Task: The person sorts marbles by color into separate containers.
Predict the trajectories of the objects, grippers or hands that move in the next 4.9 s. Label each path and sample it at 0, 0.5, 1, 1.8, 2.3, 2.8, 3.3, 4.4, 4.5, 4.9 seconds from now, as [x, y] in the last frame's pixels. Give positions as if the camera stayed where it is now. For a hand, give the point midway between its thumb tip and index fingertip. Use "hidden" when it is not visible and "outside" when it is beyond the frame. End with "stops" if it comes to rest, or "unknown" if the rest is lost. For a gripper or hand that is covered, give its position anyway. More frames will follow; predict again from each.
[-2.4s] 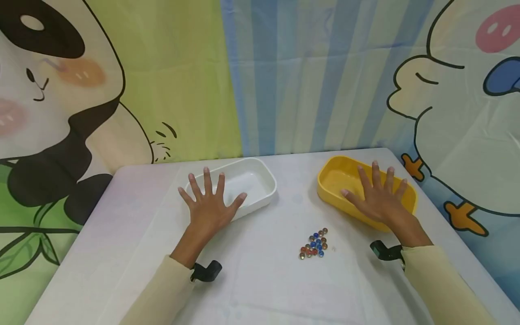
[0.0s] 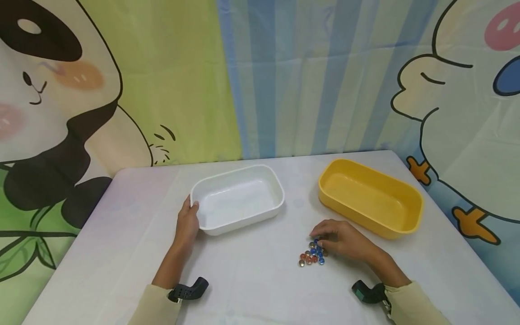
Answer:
white plastic tray: [237, 200] [246, 202] [249, 202] [253, 204] stops
blue marble: [316, 241] [316, 241] [315, 242] [317, 226] [315, 213] [307, 208] [301, 201] [288, 186] [286, 185] [281, 184]
left hand: [189, 197] [199, 194] [202, 194] [206, 195] stops
right hand: [313, 242] [313, 243] [313, 243] [318, 231] [314, 215] [308, 208] [302, 201] [288, 187] [286, 186] [281, 185]

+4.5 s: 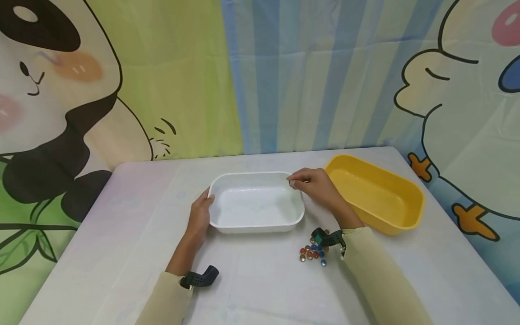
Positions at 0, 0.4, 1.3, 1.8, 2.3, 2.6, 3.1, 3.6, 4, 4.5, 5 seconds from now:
blue marble: [289, 181] [284, 180] [279, 176] [260, 218] stops
right hand: [288, 182] [283, 181] [278, 176] [279, 177] [283, 177] [285, 173] [291, 189] [302, 205] [306, 223] [310, 242] [311, 245]

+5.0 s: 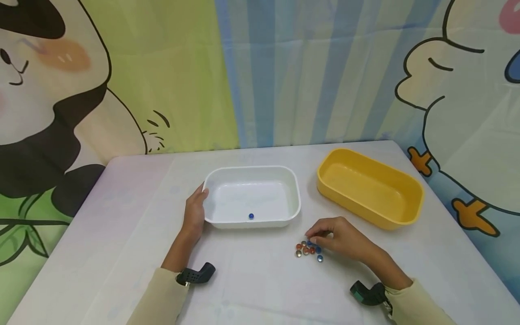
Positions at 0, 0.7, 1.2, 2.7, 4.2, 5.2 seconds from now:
blue marble: [310, 243] [309, 250] [306, 249] [299, 206] [279, 174] [268, 168]
right hand: [307, 241] [304, 251] [305, 253] [299, 207] [278, 174] [267, 168]

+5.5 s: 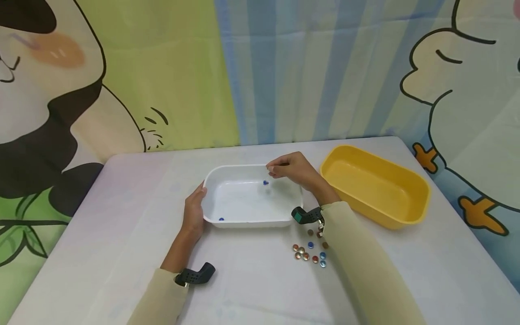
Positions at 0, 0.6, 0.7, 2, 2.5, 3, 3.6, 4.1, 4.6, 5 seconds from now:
right hand: [267, 168] [269, 168] [271, 170] [294, 205] [305, 223] [311, 237] [310, 242] [307, 245] [303, 249] [303, 243]

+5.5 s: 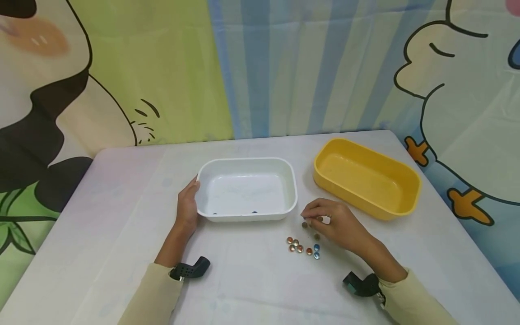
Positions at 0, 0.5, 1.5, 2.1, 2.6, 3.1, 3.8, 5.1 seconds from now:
blue marble: [304, 218] [300, 208] [296, 187] [286, 179] [281, 172] [274, 170] [270, 163] hidden
right hand: [302, 222] [300, 211] [295, 188] [284, 179] [279, 172] [273, 171] [270, 163] [271, 161]

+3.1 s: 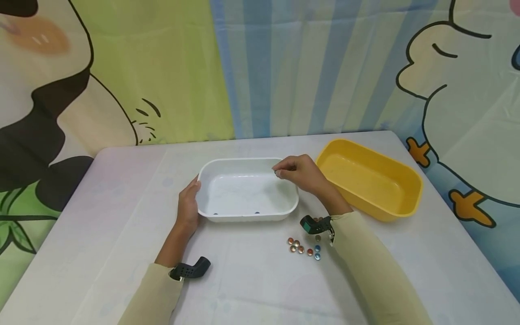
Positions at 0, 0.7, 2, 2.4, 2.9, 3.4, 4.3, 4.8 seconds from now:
blue marble: [275, 172] [271, 164] hidden [218, 205] stops
right hand: [274, 171] [271, 163] [272, 161] [280, 165] [288, 188] [300, 214] [322, 246] [315, 249]

